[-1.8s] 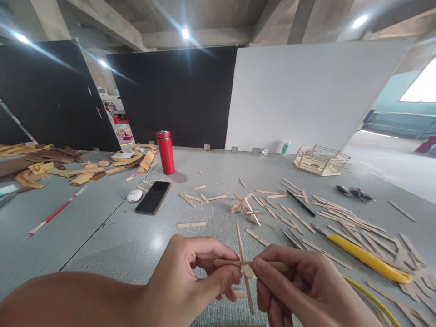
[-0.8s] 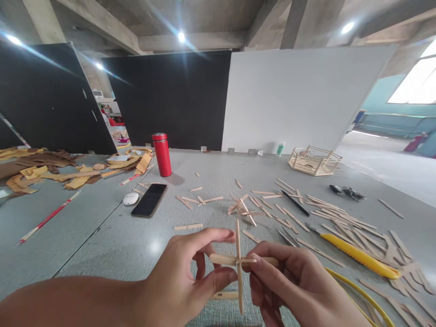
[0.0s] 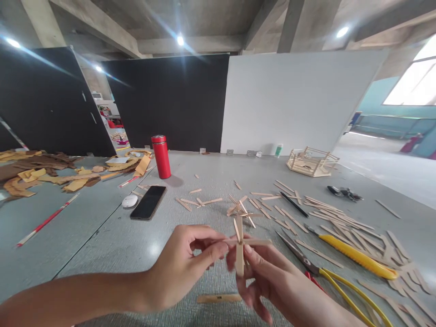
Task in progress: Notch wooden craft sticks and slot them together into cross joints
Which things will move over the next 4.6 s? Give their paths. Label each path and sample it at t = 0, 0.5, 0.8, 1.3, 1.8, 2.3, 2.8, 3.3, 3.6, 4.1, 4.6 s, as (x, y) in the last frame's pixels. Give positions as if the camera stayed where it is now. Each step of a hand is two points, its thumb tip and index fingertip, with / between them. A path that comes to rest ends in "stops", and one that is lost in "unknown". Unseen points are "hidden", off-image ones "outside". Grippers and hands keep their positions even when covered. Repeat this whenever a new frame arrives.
wooden stick cross joint: (240, 243) (236, 244) (233, 251) (232, 249) (217, 214) (213, 214) (215, 217) (214, 214) (216, 215) stops
notched craft stick: (192, 228) (192, 228) (192, 228) (192, 228) (192, 228) (192, 228) (192, 228) (192, 228) (192, 228) (192, 229) (205, 237)
plain craft stick: hidden hidden (278, 267) (278, 267) (278, 267) (278, 267) (278, 267) (278, 267) (278, 267) (278, 267) (250, 266)
left hand: (230, 244)/(237, 247) (241, 296)/(234, 207) (237, 272)/(240, 226) (235, 260)/(236, 214) (214, 217)/(216, 199) (205, 213)/(206, 205) (207, 210)/(208, 204) (205, 209)/(205, 204) (205, 210)/(204, 206) (193, 224)/(193, 215) (198, 240)/(196, 243)
right hand: (241, 239)/(236, 253) (249, 244)/(242, 250) (247, 251)/(238, 253) (242, 249)/(235, 251) (247, 231)/(242, 224) (239, 249)/(230, 245) (239, 249)/(229, 246) (240, 250)/(230, 247) (241, 262)/(226, 252) (278, 299)/(256, 291) (283, 292)/(257, 272)

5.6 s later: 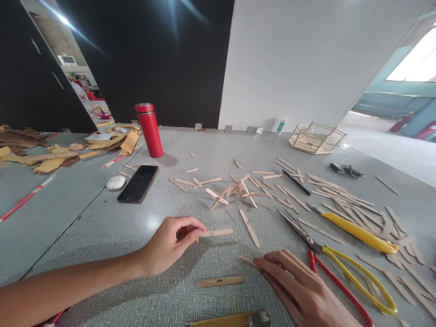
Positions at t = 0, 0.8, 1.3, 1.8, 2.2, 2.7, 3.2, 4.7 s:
notched craft stick: (216, 233) (219, 243) (220, 246) (220, 245) (218, 242) (220, 242) (211, 238) (211, 238)
notched craft stick: (249, 228) (255, 230) (251, 239) stops
plain craft stick: (249, 263) (260, 271) (260, 271) (260, 271) (260, 271) (260, 271) (267, 273) (248, 230)
slotted craft stick: hidden hidden hidden (313, 226) (277, 235) (254, 279) (271, 239) (250, 227)
left hand: (202, 231)/(205, 235) (205, 236)/(207, 243) (205, 236)/(206, 244) (206, 235)/(208, 241) (205, 231)/(207, 238) (204, 232)/(207, 238) (248, 268)/(244, 266) (238, 235)/(236, 246)
right hand: (273, 276)/(251, 261) (271, 250)/(256, 245) (269, 245)/(267, 254) (317, 224)/(318, 221) (292, 244)/(291, 247) (269, 289)/(267, 294) (282, 249)/(275, 249) (264, 233)/(255, 219)

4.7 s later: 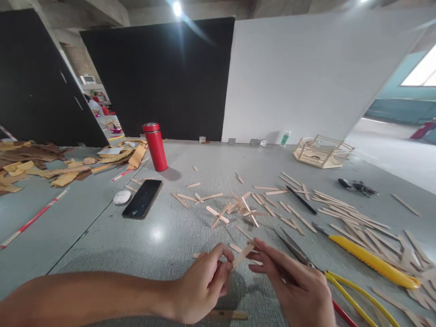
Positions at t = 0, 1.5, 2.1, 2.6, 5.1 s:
plain craft stick: (243, 255) (242, 257) (261, 314) (256, 312) (249, 306)
slotted craft stick: (247, 251) (244, 251) (236, 251) (235, 262) (228, 262)
left hand: (234, 260)/(232, 270) (234, 257)/(235, 270) (236, 288)/(245, 295) (238, 297)/(244, 303) (165, 188)/(162, 181)
right hand: (261, 258)/(251, 242) (263, 252)/(262, 240) (247, 252)/(247, 258) (244, 261)/(237, 270) (249, 265)/(237, 268)

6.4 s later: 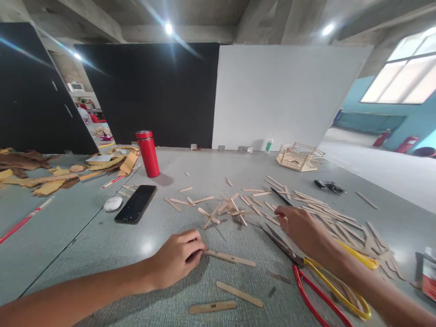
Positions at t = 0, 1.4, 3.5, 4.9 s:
slotted craft stick: (221, 256) (224, 256) (219, 268) (226, 271)
plain craft stick: (272, 220) (252, 217) (246, 234) (246, 234)
black pen: (281, 196) (281, 196) (281, 196) (307, 229)
scissors with red and yellow handles: (299, 261) (299, 261) (299, 261) (292, 237)
left hand: (200, 250)/(207, 254) (200, 250)/(208, 254) (204, 265)/(214, 268) (213, 306)/(228, 285)
right hand: (273, 218)/(274, 215) (263, 233)/(263, 231) (317, 265)/(302, 258) (302, 256)/(295, 228)

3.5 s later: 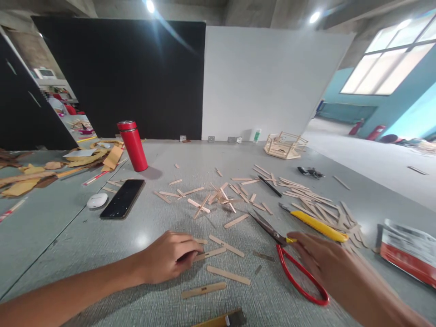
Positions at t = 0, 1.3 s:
black pen: (270, 185) (289, 211)
scissors with red and yellow handles: (282, 241) (277, 219)
left hand: (195, 252)/(205, 254) (205, 288)/(218, 268)
right hand: (299, 242)/(286, 237) (286, 235)/(280, 211)

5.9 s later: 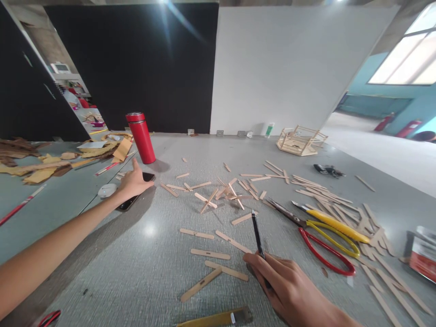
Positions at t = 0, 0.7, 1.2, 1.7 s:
plain craft stick: (227, 270) (225, 268) (218, 262) (219, 261)
slotted craft stick: (211, 253) (211, 253) (215, 254) (220, 255)
black pen: (259, 243) (250, 251) (244, 254) (243, 252)
left hand: (149, 179)/(144, 173) (168, 180)/(165, 169) (198, 266)/(207, 267) (198, 269)/(214, 264)
right hand: (262, 269)/(244, 260) (257, 279)/(243, 277) (251, 285)/(232, 266) (250, 281)/(230, 258)

